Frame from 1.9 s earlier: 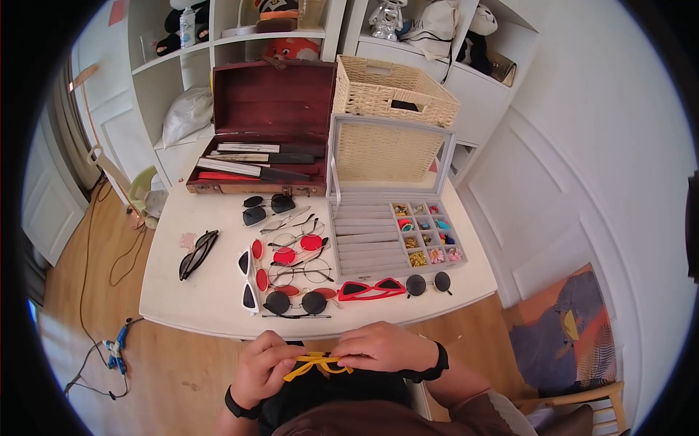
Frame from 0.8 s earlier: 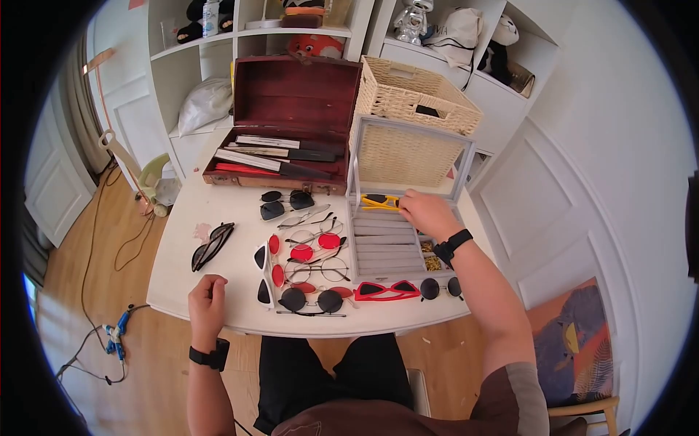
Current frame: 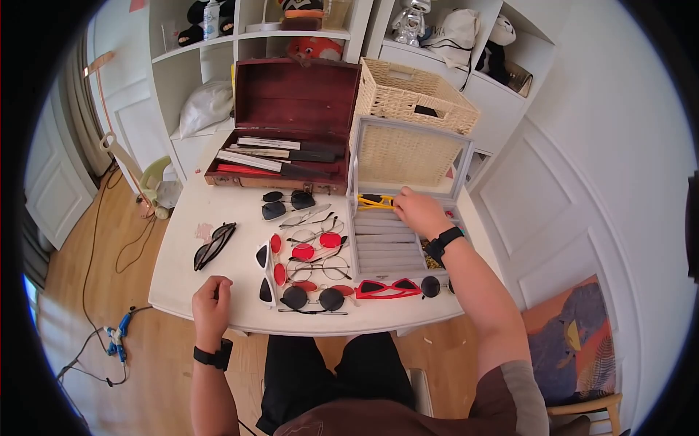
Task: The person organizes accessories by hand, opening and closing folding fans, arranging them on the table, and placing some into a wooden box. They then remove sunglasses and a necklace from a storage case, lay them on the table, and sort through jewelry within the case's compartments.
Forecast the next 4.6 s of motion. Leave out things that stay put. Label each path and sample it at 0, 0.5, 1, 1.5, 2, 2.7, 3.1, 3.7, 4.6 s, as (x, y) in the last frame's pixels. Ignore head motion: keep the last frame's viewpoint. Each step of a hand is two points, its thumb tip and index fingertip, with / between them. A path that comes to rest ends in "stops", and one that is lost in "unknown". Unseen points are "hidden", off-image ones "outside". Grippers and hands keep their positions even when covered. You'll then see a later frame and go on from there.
right hand: (397, 211)/(401, 209) (394, 212)/(396, 208) (390, 207)/(394, 200) (388, 208)/(391, 196) (392, 207)/(395, 195) (388, 206)/(391, 196) (386, 207)/(389, 196) (386, 206)/(392, 197) (388, 209)/(389, 204)

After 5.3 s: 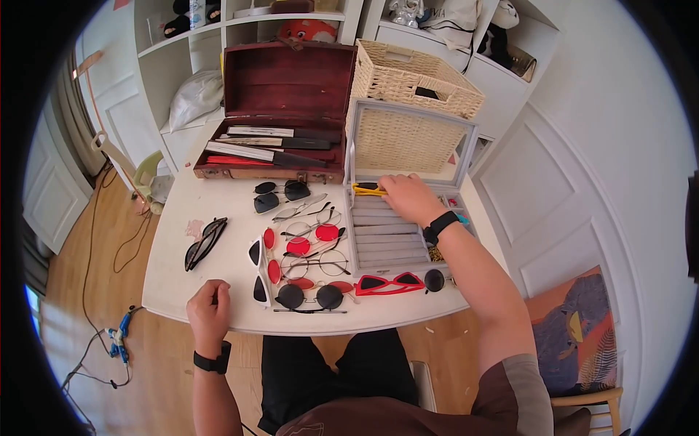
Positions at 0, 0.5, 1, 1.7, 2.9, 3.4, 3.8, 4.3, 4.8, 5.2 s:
right hand: (386, 198)/(385, 189) (384, 197)/(378, 186) (383, 197)/(377, 188) (393, 200)/(386, 189) (404, 196)/(405, 188) (403, 197)/(404, 190) (403, 197)/(405, 191) (386, 201)/(389, 187) (387, 199)/(393, 191) (395, 200)/(395, 191)

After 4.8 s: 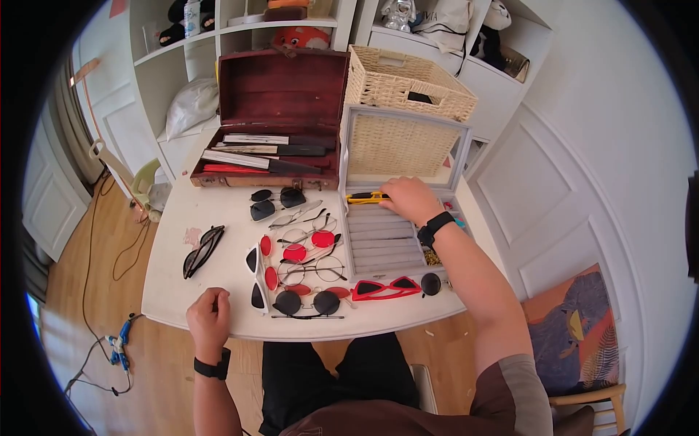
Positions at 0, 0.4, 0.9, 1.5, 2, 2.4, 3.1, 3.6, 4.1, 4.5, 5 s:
right hand: (382, 204)/(388, 196) (390, 205)/(390, 196) (405, 203)/(407, 198) (406, 198)/(407, 199) (402, 202)/(407, 202) (397, 201)/(392, 192) (384, 206)/(386, 195) (384, 206)/(376, 195) (389, 203)/(381, 196) (392, 199)/(387, 197) (389, 202)/(388, 198)

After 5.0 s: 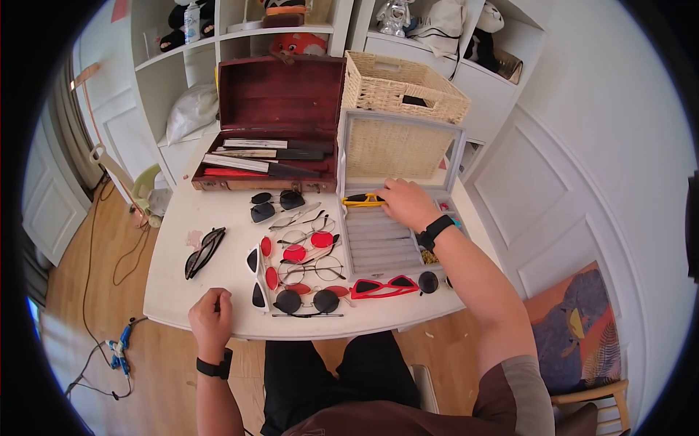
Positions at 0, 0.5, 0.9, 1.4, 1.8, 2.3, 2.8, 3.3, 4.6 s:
right hand: (386, 203)/(384, 199) (386, 203)/(383, 199) (388, 204)/(383, 199) (390, 204)/(387, 198) (390, 209)/(384, 198) (403, 199)/(401, 187) (480, 204)/(484, 201) (448, 186)/(449, 182) (393, 282)/(399, 274)

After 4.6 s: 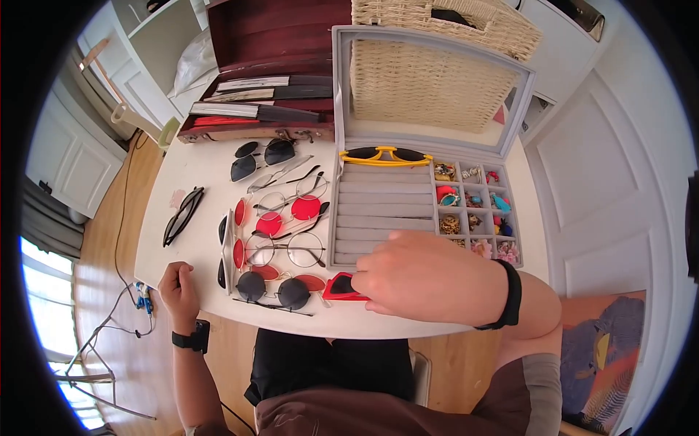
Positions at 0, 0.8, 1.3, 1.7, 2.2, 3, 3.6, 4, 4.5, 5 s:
red cat-eye sunglasses: (356, 288) (366, 287) (375, 265) (408, 187) (402, 199) (393, 198) (385, 183) stops
right hand: (374, 298)/(387, 287) (392, 286)/(397, 284) (386, 264)/(399, 256) (414, 189)/(425, 184) (417, 209)/(430, 198) (416, 213)/(417, 196) (413, 189)/(412, 179) (414, 185)/(414, 184) (414, 178)/(412, 176) (425, 193)/(419, 193)

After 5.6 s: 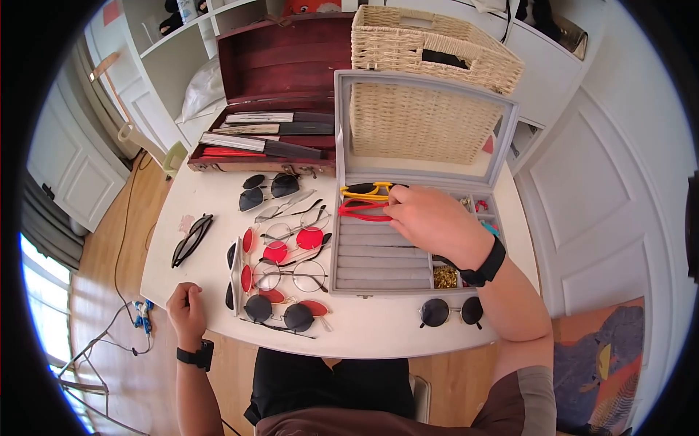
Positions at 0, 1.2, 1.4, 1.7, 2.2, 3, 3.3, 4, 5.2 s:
right hand: (397, 224)/(395, 215) (399, 236)/(409, 227) (402, 234)/(412, 227) (401, 235)/(413, 228) (404, 228)/(412, 221) stops

